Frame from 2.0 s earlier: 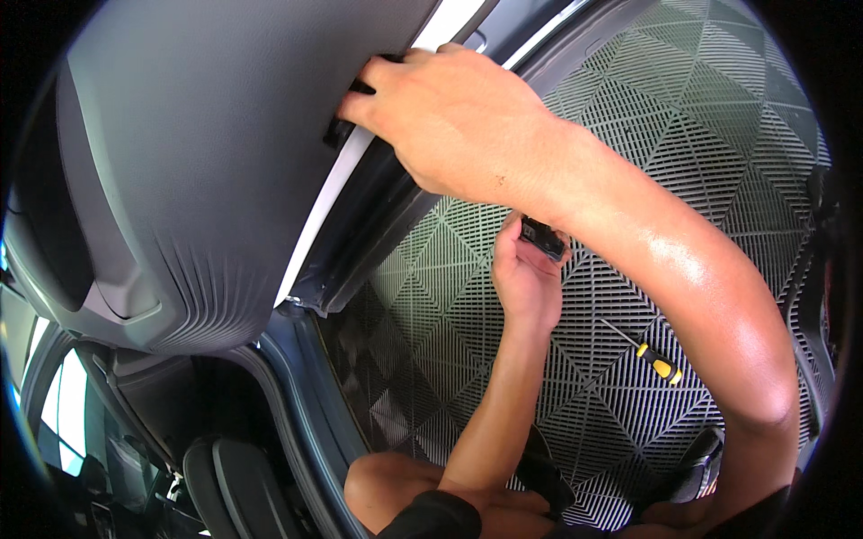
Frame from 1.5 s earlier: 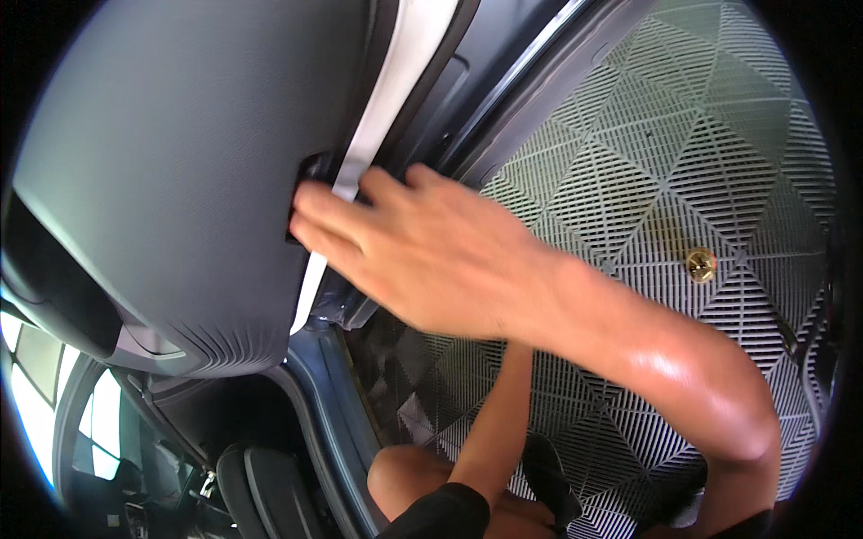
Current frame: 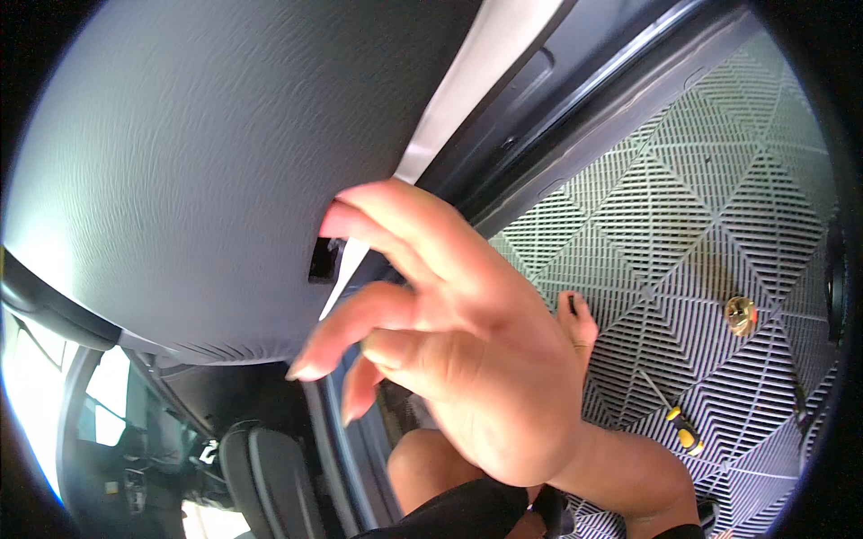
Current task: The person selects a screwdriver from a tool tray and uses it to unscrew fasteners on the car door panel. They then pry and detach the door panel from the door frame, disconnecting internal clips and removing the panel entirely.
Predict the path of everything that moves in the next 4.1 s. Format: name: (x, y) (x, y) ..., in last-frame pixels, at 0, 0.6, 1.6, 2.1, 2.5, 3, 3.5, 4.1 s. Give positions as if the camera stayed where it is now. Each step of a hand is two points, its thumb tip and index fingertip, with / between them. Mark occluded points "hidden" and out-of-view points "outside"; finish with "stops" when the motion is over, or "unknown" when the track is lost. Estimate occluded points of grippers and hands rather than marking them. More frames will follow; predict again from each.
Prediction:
small black plastic door light module: (572, 305) (577, 305) (579, 307) (579, 311) (580, 304) (583, 227) (411, 183) (424, 153)
left hand: (577, 291)/(574, 294) (580, 297)/(582, 302) (581, 295)/(583, 301) (579, 295)/(581, 299) (581, 294)/(584, 299) (553, 229)/(564, 209) (367, 218)/(408, 175) (368, 205)/(416, 185)
right hand: (392, 343)/(336, 207) (538, 316)/(465, 177) (482, 160)/(425, 105) (453, 163)/(398, 138) (515, 238)/(450, 116) (651, 148)/(636, 146) (414, 161)/(492, 104) (454, 118)/(520, 61)

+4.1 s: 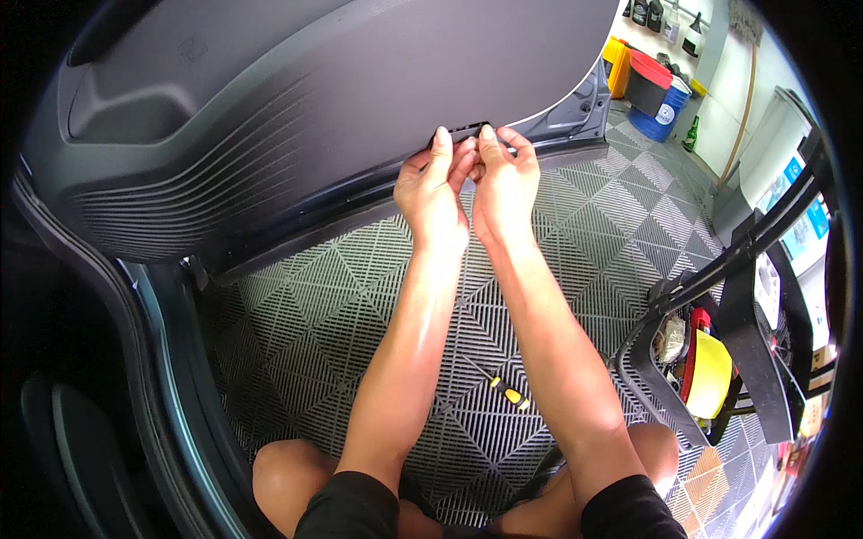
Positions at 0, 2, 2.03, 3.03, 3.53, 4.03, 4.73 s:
yellow and black screwdriver: (502, 387) (502, 387) (502, 387) (505, 404) (495, 402) (440, 406) (304, 466)
left hand: (437, 134)/(444, 142) (471, 131)/(470, 136) (471, 131)/(470, 136) (582, 453)/(623, 435) (577, 422)/(597, 406) (88, 313)/(89, 289) (195, 226)/(192, 239)
right hand: (488, 129)/(499, 129) (504, 161)/(485, 155) (506, 165)/(487, 160) (502, 400)/(506, 394) (476, 400)/(482, 394) (490, 400)/(479, 387) (356, 463)/(379, 444)

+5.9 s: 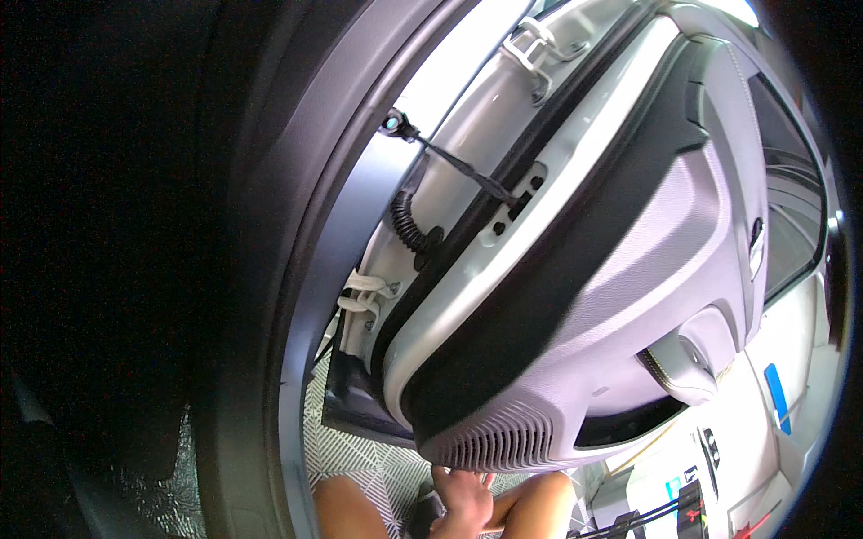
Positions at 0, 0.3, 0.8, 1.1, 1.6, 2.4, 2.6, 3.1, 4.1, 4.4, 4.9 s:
yellow and black screwdriver: outside outside outside outside outside outside outside outside (703, 527) (699, 538) (702, 538)
left hand: (443, 454)/(470, 439) (443, 463)/(462, 451) (459, 472)/(480, 454) (498, 460)/(523, 449) (523, 456)/(543, 449) (563, 473)/(558, 449) (569, 467)/(568, 445) (554, 458)/(554, 440) (607, 413)/(602, 397) (649, 396)/(649, 380) (583, 485)/(575, 481)

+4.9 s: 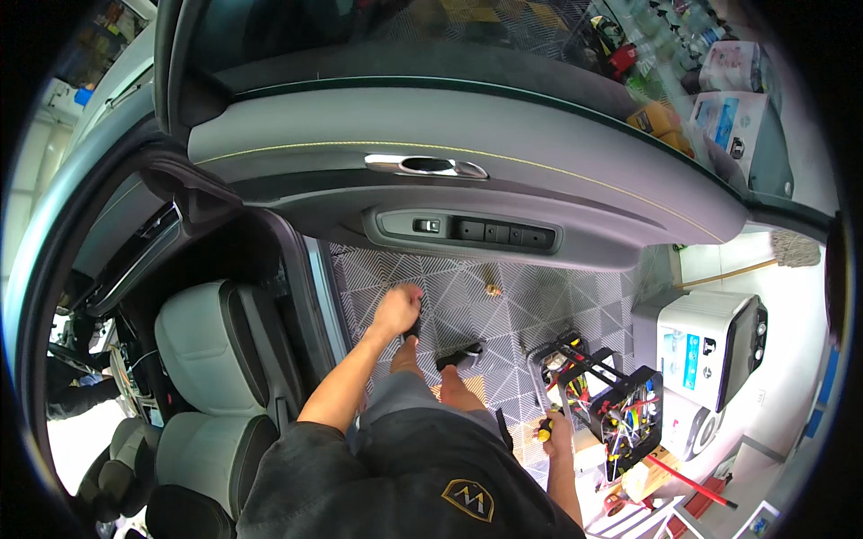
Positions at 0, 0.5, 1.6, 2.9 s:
yellow and black screwdriver: (546, 429) (534, 416) (543, 461) (551, 442)
left hand: (414, 300)/(418, 294) (415, 320)/(419, 312) (454, 236)/(450, 232) (476, 335)/(474, 334)
right hand: (549, 411)/(545, 413) (535, 400)/(533, 400) (540, 455)/(539, 452) (553, 430)/(554, 427)

